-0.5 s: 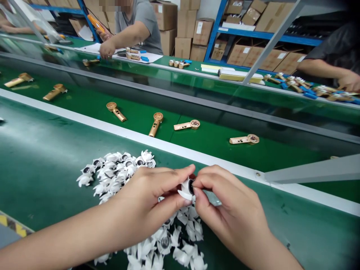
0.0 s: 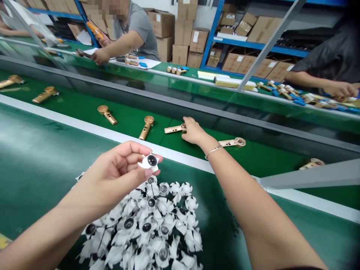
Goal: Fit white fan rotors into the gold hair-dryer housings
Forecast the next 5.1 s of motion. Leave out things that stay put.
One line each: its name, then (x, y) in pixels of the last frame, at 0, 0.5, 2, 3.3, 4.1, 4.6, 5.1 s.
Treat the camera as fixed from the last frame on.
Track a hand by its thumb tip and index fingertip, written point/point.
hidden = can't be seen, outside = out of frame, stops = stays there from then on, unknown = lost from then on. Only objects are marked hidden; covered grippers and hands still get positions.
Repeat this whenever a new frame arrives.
gold hair-dryer housing: (177, 129) (177, 184) (98, 113) stops
gold hair-dryer housing: (232, 143) (232, 143) (232, 143) (232, 143) (232, 143) (161, 123) (173, 202)
white fan rotor: (150, 162) (164, 170) hidden hidden hidden hidden hidden
white fan rotor: hidden hidden (146, 164) (175, 187) (177, 185) (134, 159) (162, 180)
left hand: (156, 168)/(153, 156) (164, 177)/(170, 160) (152, 170)/(149, 162) (181, 198)/(181, 173) (184, 194)/(187, 179) (127, 156)/(130, 146) (164, 191)/(169, 165)
right hand: (180, 129)/(181, 120) (184, 188)/(185, 165) (211, 158)/(208, 157) (188, 195)/(185, 198) (194, 206)/(179, 191) (164, 121)/(166, 118) (174, 211)/(167, 162)

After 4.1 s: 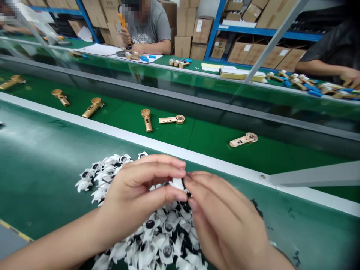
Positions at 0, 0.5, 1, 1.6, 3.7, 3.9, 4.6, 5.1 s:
gold hair-dryer housing: (172, 119) (162, 119) (168, 207) (186, 219) (213, 140) stops
white fan rotor: (179, 184) (132, 156) (161, 179) (175, 206) hidden hidden hidden hidden
white fan rotor: hidden hidden hidden hidden hidden (138, 188) (169, 202) (172, 196)
left hand: (186, 193)/(189, 178) (125, 153)/(128, 143) (165, 191)/(168, 162) (177, 224)/(185, 190) unknown
right hand: (197, 206)/(180, 191) (166, 116)/(168, 113) (175, 212)/(167, 160) (186, 226)/(179, 164) (236, 202)/(234, 211) (225, 198)/(224, 207) (182, 206)/(173, 211) (184, 200)/(174, 202)

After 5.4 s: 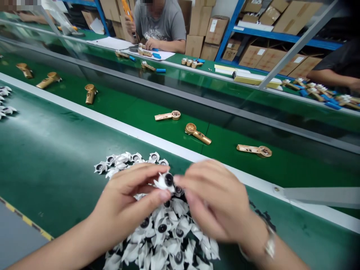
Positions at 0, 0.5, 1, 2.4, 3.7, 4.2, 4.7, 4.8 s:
gold hair-dryer housing: (168, 116) (156, 116) (192, 236) (195, 227) (160, 120) stops
white fan rotor: (166, 181) (113, 158) (180, 198) (182, 208) hidden hidden hidden hidden
white fan rotor: hidden hidden hidden hidden hidden (83, 167) (150, 222) (154, 228)
left hand: (167, 191)/(170, 172) (118, 161)/(116, 152) (180, 212)/(190, 184) (181, 221)/(193, 192) unknown
right hand: (185, 177)/(172, 169) (164, 125)/(161, 111) (192, 230)/(198, 187) (187, 242)/(187, 198) (256, 213)/(249, 209) unknown

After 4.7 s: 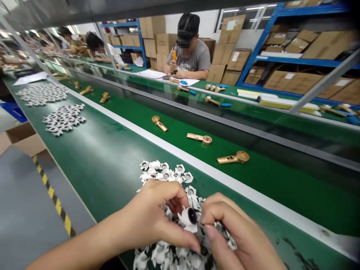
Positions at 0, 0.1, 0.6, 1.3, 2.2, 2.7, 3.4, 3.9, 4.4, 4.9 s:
gold hair-dryer housing: (200, 138) (200, 138) (200, 138) (187, 143) (213, 225) (213, 213) (267, 175) stops
white fan rotor: (189, 218) (194, 223) (192, 210) (151, 180) (201, 212) (203, 201) hidden hidden hidden hidden
white fan rotor: hidden hidden hidden hidden hidden hidden (191, 175) (203, 178) (210, 181) (249, 221)
left hand: (197, 257)/(183, 212) (204, 266)/(189, 218) (204, 244)/(188, 209) (154, 194)/(152, 175) (215, 266)/(207, 203) (203, 238)/(210, 192) (190, 176)/(196, 175) (205, 182)/(208, 174) (212, 188)/(209, 180) (245, 229)/(258, 222)
right hand: (209, 224)/(207, 234) (207, 223)/(205, 233) (211, 233)/(195, 220) (191, 146)/(189, 139) (207, 237)/(205, 197) (207, 227)/(206, 190) (275, 183)/(275, 181) (297, 248)/(286, 243) (284, 235)/(278, 237) (264, 236)/(261, 238)

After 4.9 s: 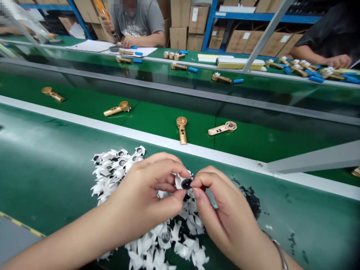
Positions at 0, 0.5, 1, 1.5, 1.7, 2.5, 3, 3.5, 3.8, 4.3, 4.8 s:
gold hair-dryer housing: (223, 128) (223, 128) (223, 128) (198, 132) (188, 176) (185, 199) (181, 203) (178, 197) (189, 172) (219, 138) (219, 138)
white fan rotor: (184, 183) (188, 192) (173, 176) (139, 166) (150, 170) (172, 187) (172, 189) (174, 192) (187, 162) hidden hidden
left hand: (181, 191)/(191, 180) (193, 205)/(195, 186) (176, 183)/(175, 167) (141, 170)/(144, 157) (155, 184)/(159, 159) (186, 213)/(184, 172) (175, 218)/(172, 173) (174, 220)/(173, 176) (160, 180)/(164, 153) (161, 154)/(156, 149) (165, 158)/(159, 153)
right hand: (198, 191)/(192, 194) (198, 194)/(196, 202) (198, 175)/(185, 158) (203, 137)/(201, 122) (198, 181)/(200, 142) (181, 206)/(193, 180) (185, 207)/(190, 185) (184, 208)/(187, 186) (193, 168)/(197, 154) (243, 167)/(239, 166) (235, 186)/(229, 188)

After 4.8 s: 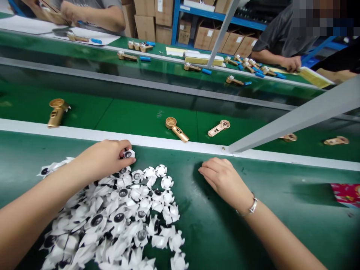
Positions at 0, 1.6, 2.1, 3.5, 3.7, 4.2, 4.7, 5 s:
gold hair-dryer housing: (219, 128) (219, 128) (219, 128) (166, 130) (161, 169) (155, 187) (150, 175) (176, 131)
white fan rotor: (129, 154) hidden (147, 189) (110, 173) (129, 170) (141, 184) (139, 173) hidden
right hand: (204, 171)/(200, 174) (201, 169)/(201, 175) (161, 190)/(154, 193) (173, 137)/(167, 125) (166, 173)/(164, 147) (162, 195)/(154, 162) (155, 183)/(151, 158) (169, 126)/(173, 128)

